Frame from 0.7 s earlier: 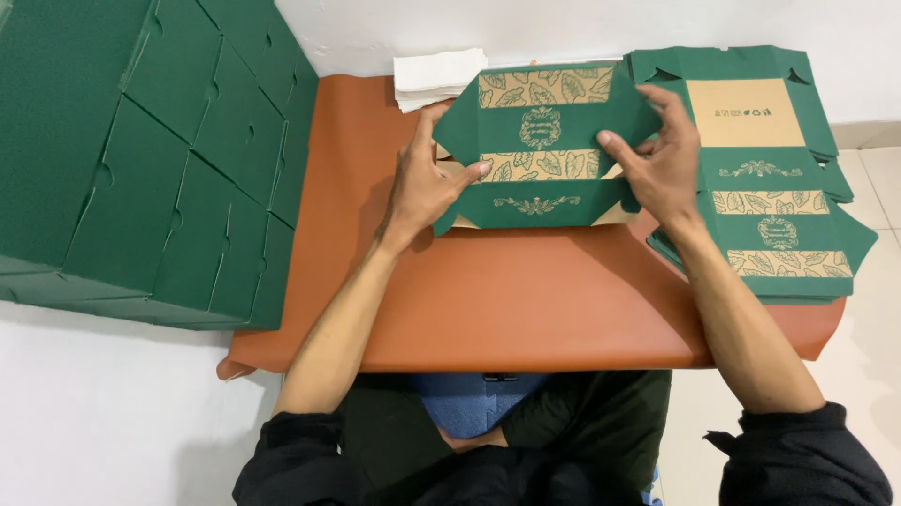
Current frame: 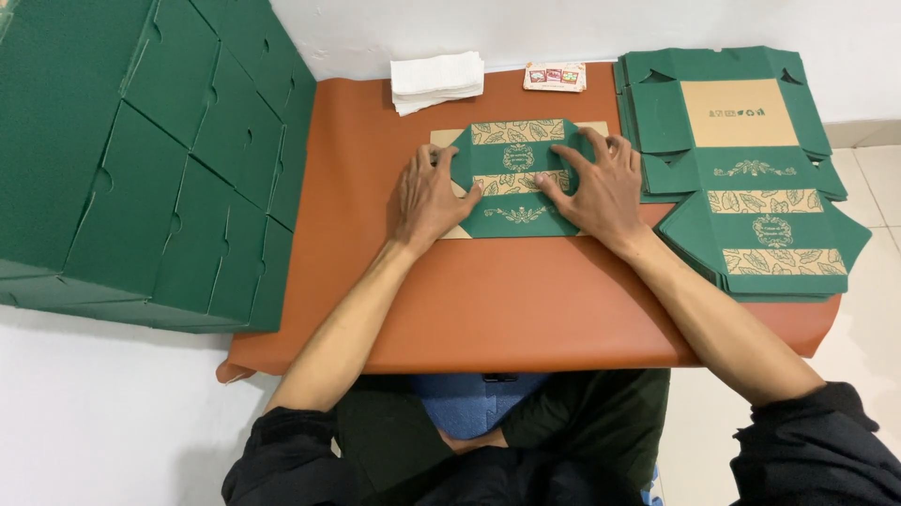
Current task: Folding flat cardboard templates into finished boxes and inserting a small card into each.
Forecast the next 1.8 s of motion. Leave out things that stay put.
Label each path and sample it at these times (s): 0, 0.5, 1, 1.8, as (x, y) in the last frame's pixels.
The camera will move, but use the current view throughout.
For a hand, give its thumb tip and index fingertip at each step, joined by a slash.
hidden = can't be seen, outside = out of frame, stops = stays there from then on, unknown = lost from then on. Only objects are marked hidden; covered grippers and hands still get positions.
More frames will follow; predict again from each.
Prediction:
left hand: (480, 190)/(455, 156) (508, 201)/(506, 158) (511, 202)/(511, 161) (513, 200)/(514, 165)
right hand: (536, 178)/(555, 153) (525, 191)/(525, 154) (514, 209)/(515, 158) (515, 220)/(517, 163)

